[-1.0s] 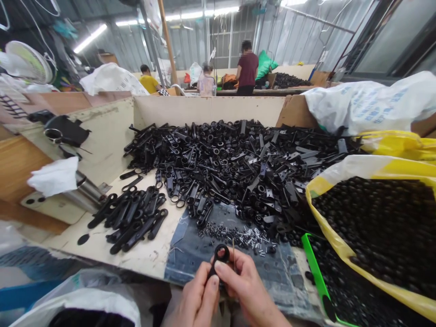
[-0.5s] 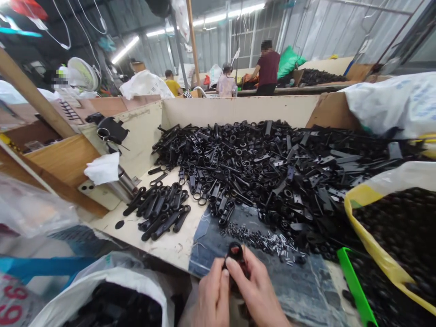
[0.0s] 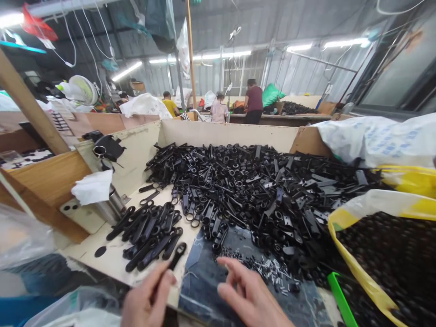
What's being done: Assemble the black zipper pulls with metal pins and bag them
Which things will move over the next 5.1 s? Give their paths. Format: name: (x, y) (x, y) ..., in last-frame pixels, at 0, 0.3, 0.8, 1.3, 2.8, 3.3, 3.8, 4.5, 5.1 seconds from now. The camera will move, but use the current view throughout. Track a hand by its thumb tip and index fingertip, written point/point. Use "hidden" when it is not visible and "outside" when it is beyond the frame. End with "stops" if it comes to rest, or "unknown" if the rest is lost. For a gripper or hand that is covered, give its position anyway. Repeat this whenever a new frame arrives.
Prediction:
black ring-ended zipper pull: (175, 260) (174, 243) stops
black ring-ended zipper pull: hidden hidden (226, 235) (218, 225) (240, 315) (243, 314) (243, 323) (222, 322) outside
thin metal pick tool: (231, 236) (227, 218) (234, 216) (266, 203) hidden hidden (260, 308) hidden hidden
round black plastic insert: hidden hidden hidden hidden (246, 309) (248, 303) (245, 319) (229, 309) outside
left hand: (165, 262)/(164, 255) (152, 220)/(148, 210) (222, 244)/(225, 227) (215, 226)/(214, 222) outside/(252, 325) (251, 309)/(258, 317) (235, 325)/(245, 313) (232, 317)/(230, 313) unknown
right hand: (222, 284)/(217, 268) (227, 226)/(224, 223) (231, 227)/(231, 226) (260, 210)/(255, 211) (261, 311)/(244, 302) unknown

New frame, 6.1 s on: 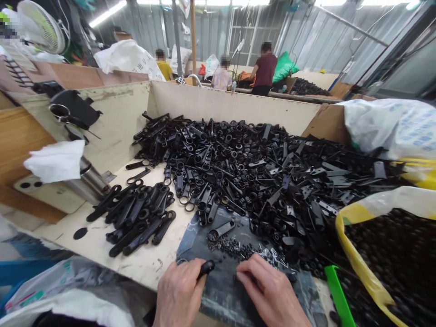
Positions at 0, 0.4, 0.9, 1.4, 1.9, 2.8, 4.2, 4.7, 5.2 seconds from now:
black ring-ended zipper pull: (204, 269) (193, 270) (206, 275) (211, 281) (223, 283) (253, 301) (240, 296) (232, 286) (230, 286)
thin metal pick tool: (231, 256) (225, 253) (248, 280) (250, 293) (268, 287) (288, 312) hidden hidden hidden
round black plastic insert: (209, 265) (199, 262) (211, 265) (216, 270) (228, 274) (255, 282) (244, 288) (236, 279) (234, 278)
left hand: (198, 268)/(205, 271) (202, 264)/(200, 275) (227, 272)/(222, 283) (234, 280)/(226, 291) (248, 288)/(237, 295) (279, 301)/(264, 309) (248, 308)/(244, 296) (240, 295)/(235, 285) (234, 294)/(228, 280)
right hand: (240, 266)/(237, 275) (228, 253)/(226, 261) (232, 278)/(228, 285) (237, 287)/(236, 300) (245, 293)/(245, 293) (276, 306)/(274, 307) (259, 318)/(247, 306) unknown

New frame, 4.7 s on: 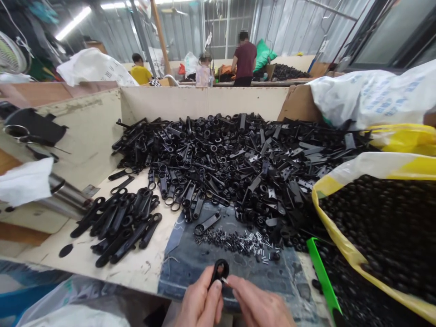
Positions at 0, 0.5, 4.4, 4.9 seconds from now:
black ring-ended zipper pull: (218, 275) (218, 276) (218, 254) (223, 282)
round black plastic insert: (221, 268) (222, 268) (216, 239) (227, 269)
left hand: (223, 282)/(223, 273) (220, 282)/(218, 270) (227, 264)/(231, 257) (228, 302)/(231, 300)

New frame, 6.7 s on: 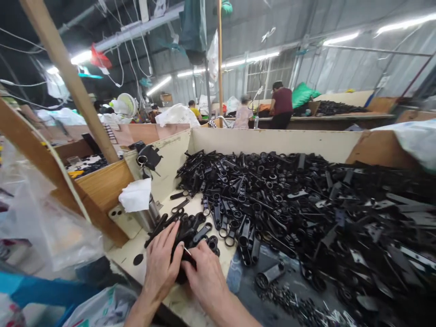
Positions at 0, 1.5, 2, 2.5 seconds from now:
black ring-ended zipper pull: (270, 274) hidden hidden outside
thin metal pick tool: (187, 251) outside (341, 289) hidden
right hand: (187, 262)/(180, 261) outside (342, 294)/(337, 301) outside

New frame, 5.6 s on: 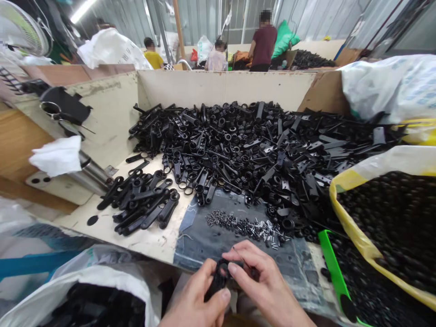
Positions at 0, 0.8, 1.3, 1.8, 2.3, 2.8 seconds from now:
black ring-ended zipper pull: (216, 281) (209, 279) (209, 234) (198, 244) (203, 251) (208, 251)
thin metal pick tool: (235, 263) (241, 277) (223, 228) (240, 241) (241, 252) (245, 257)
round black plastic insert: (223, 271) (216, 268) (213, 229) (203, 235) (207, 241) (212, 242)
right hand: (231, 264)/(221, 260) (236, 278)/(228, 258) (229, 233)/(223, 238) (227, 241)/(225, 246) (229, 251)/(225, 258) (233, 254)/(229, 262)

